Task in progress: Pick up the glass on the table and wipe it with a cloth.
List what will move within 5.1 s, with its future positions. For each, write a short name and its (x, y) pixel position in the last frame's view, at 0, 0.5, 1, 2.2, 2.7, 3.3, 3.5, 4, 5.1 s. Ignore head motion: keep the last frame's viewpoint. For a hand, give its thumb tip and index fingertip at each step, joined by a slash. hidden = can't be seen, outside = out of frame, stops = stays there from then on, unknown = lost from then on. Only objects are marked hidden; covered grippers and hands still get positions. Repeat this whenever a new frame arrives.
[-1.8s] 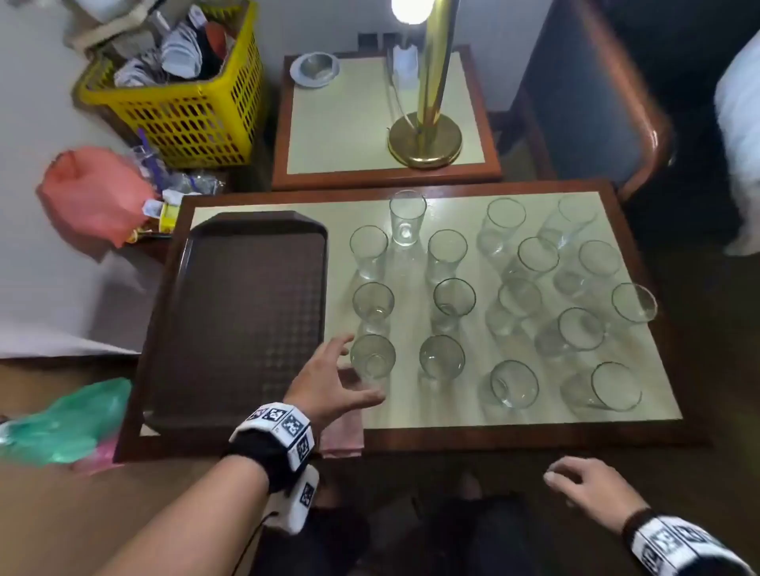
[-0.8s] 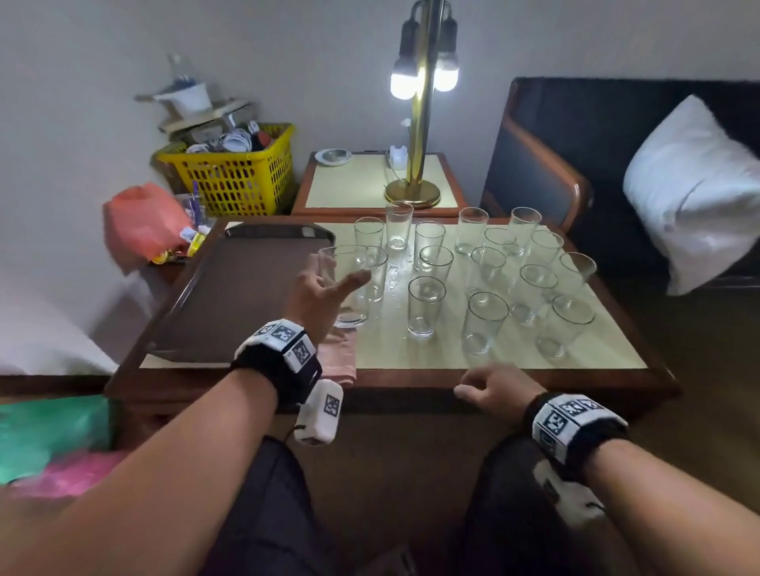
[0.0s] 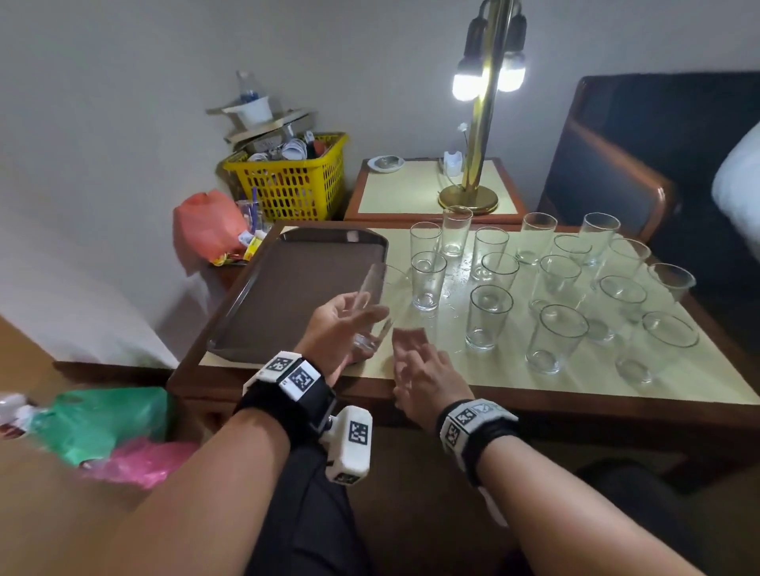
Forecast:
clear drinking glass: (375, 309) (426, 305) (460, 287) (462, 257) (438, 229) (465, 98) (456, 85) (500, 99) (519, 147)
pink cloth: (408, 347) (481, 306) (495, 239) (497, 243) (465, 228) (496, 58) (487, 63) (548, 67) (562, 140)
left hand: (390, 308)/(374, 299) (431, 302)/(409, 289) (472, 264)/(452, 272) (459, 216)/(469, 232) (448, 197)/(444, 217) (467, 42)/(472, 81) (464, 18)/(475, 64) (549, 5)/(525, 79) (547, 92)/(539, 121)
right hand: (398, 392)/(405, 366) (483, 319)/(483, 313) (505, 267)/(503, 241) (505, 230)/(495, 196) (469, 226)/(469, 197) (502, 30)/(488, 32) (494, 58)/(485, 45) (553, 71)/(536, 48) (562, 119)/(565, 76)

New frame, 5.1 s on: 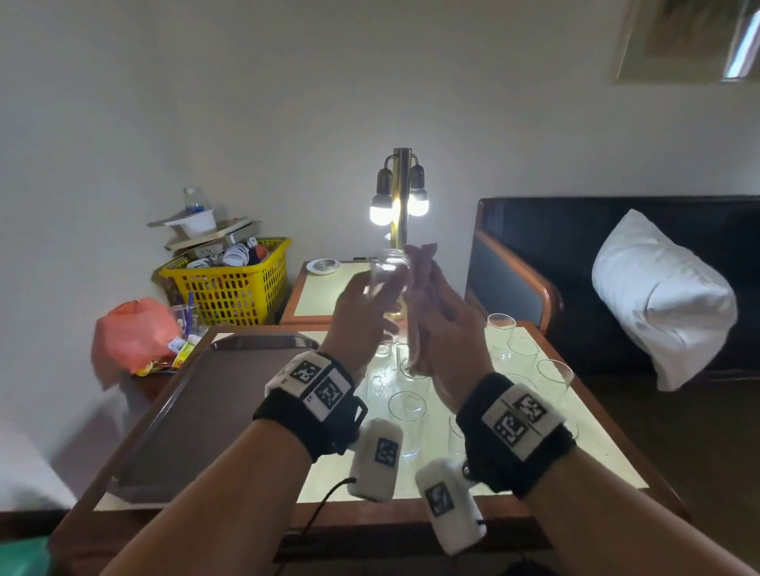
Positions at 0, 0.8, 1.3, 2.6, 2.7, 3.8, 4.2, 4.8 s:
clear drinking glass: (392, 297) (406, 316) (415, 331) (410, 329) (384, 312) (397, 308) (418, 327) (409, 319)
pink cloth: (417, 297) (428, 309) (437, 320) (431, 318) (411, 314) (419, 311) (438, 319) (432, 315)
left hand: (400, 265)/(406, 276) (414, 283)/(403, 293) (419, 298)/(413, 308) (410, 288)/(413, 305) (400, 273)/(403, 293) (393, 267)/(407, 286) (413, 287)/(416, 302) (418, 286)/(411, 297)
right hand: (412, 285)/(413, 253) (428, 289)/(422, 267) (437, 297)/(430, 276) (428, 294)/(422, 273) (413, 302)/(410, 281) (423, 298)/(418, 278) (439, 289)/(428, 273) (433, 292)/(424, 272)

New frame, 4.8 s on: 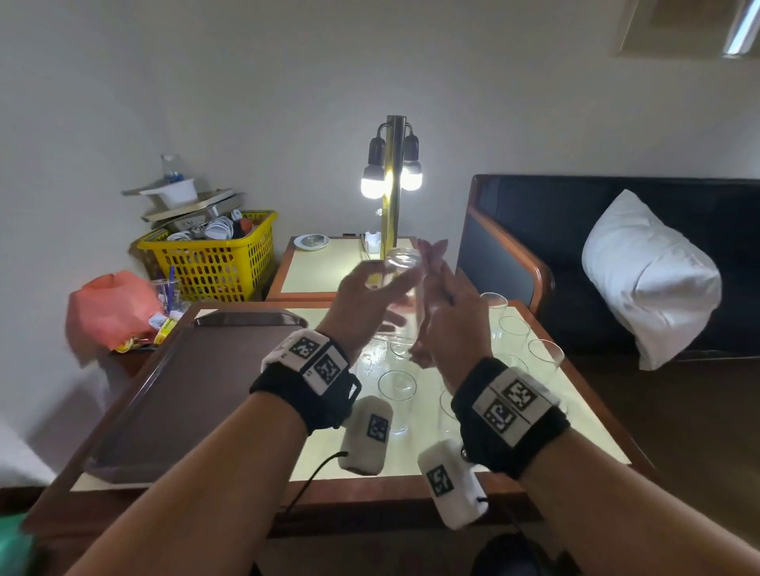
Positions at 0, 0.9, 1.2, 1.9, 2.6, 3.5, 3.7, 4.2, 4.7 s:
clear drinking glass: (403, 296) (383, 280) (388, 281) (406, 294) (397, 282) (417, 293) (401, 283) (394, 284) (398, 303)
pink cloth: (427, 291) (412, 282) (411, 280) (428, 286) (419, 280) (442, 278) (424, 282) (421, 287) (430, 282)
left hand: (414, 260)/(405, 273) (391, 239)/(401, 259) (386, 237)/(400, 258) (409, 253)/(408, 273) (387, 237)/(409, 263) (416, 254)/(423, 269) (392, 246)/(414, 264) (407, 248)/(407, 259) (423, 328)/(397, 292)
right hand: (429, 267)/(420, 245) (420, 272)/(413, 249) (419, 273)/(413, 248) (430, 259)/(420, 239) (428, 262)/(418, 240) (444, 252)/(436, 231) (429, 260)/(422, 238) (428, 271)/(420, 245) (425, 274)/(407, 269)

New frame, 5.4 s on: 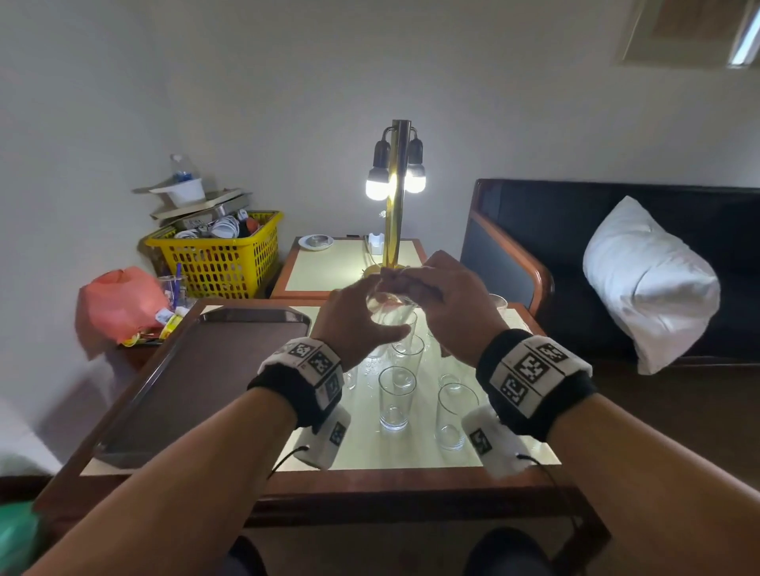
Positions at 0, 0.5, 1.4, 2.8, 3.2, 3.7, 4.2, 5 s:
clear drinking glass: (391, 304) (401, 308) (397, 309) (396, 319) (400, 322) (385, 298) (375, 295) (388, 307)
pink cloth: (410, 285) (417, 285) (420, 292) (418, 303) (422, 304) (421, 291) (394, 297) (394, 319)
left hand: (413, 328)/(390, 286) (418, 330)/(393, 289) (416, 330)/(395, 284) (416, 342)/(395, 299) (418, 345)/(395, 296) (408, 321)/(374, 272) (387, 265)/(369, 281) (388, 277)/(365, 280)
right hand: (408, 278)/(390, 271) (416, 276)/(398, 269) (419, 288)/(403, 277) (413, 298)/(397, 289) (419, 300)/(403, 286) (424, 290)/(408, 282) (404, 305)/(401, 309) (405, 347)/(366, 324)

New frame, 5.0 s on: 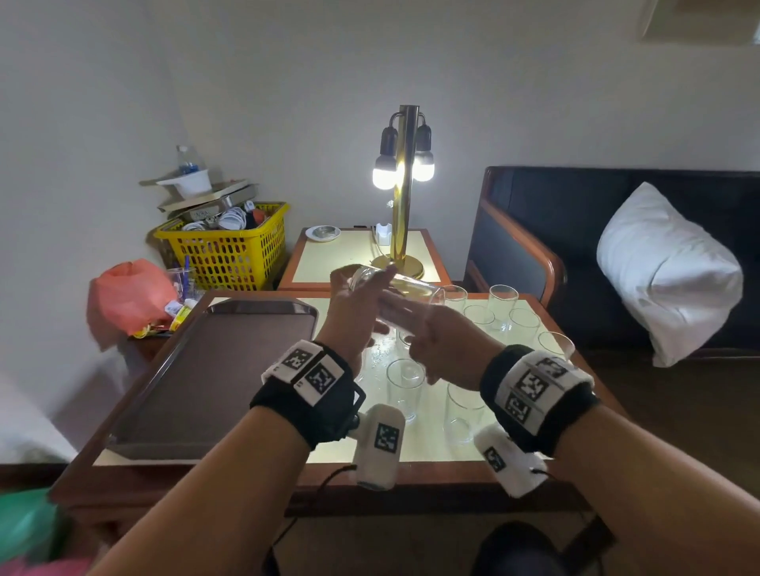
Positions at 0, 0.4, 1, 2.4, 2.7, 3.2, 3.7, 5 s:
clear drinking glass: (395, 298) (400, 291) (392, 275) (393, 290) (411, 289) (399, 283) (398, 267) (386, 275)
pink cloth: (401, 311) (409, 296) (394, 283) (392, 302) (418, 294) (408, 289) (407, 273) (396, 282)
left hand: (395, 267)/(372, 271) (397, 262)/(374, 266) (388, 247)/(375, 245) (390, 255)/(365, 250) (419, 265)/(391, 254) (410, 259)/(383, 253) (403, 246)/(382, 240) (387, 245)/(369, 242)
right hand: (413, 339)/(373, 315) (397, 341)/(375, 303) (409, 326)/(378, 265) (400, 340)/(366, 295) (399, 340)/(383, 298) (388, 334)/(370, 287) (387, 316)/(368, 279) (375, 329)/(357, 279)

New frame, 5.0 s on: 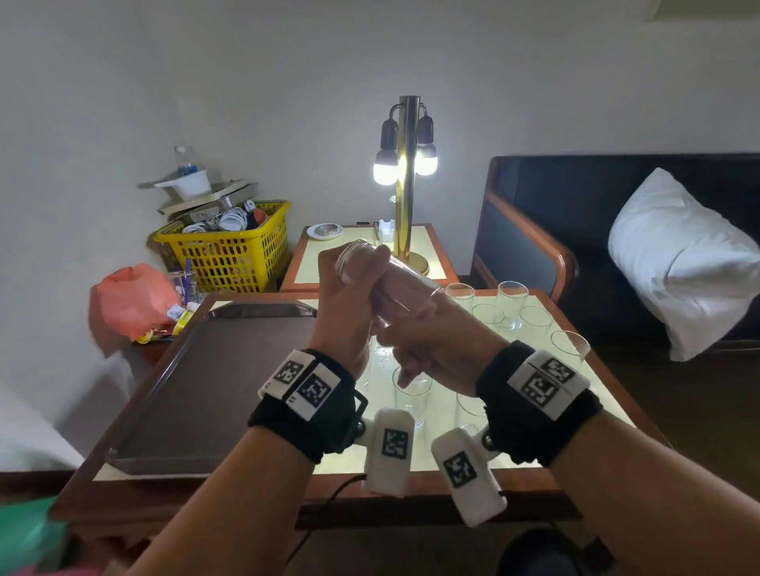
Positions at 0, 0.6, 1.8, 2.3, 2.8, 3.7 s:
clear drinking glass: (388, 281) (391, 287) (385, 294) (380, 296) (382, 305) (383, 302)
pink cloth: (399, 289) (402, 295) (388, 306) (387, 305) (389, 313) (390, 311)
left hand: (389, 250)/(369, 245) (393, 256)/(369, 255) (382, 254)/(367, 252) (385, 263)/(364, 260) (389, 278)/(362, 275) (382, 273)/(365, 274)
right hand: (378, 341)/(357, 287) (377, 342)/(358, 286) (378, 352)/(351, 282) (367, 356)/(347, 288) (371, 357)/(355, 302) (374, 359)/(354, 291)

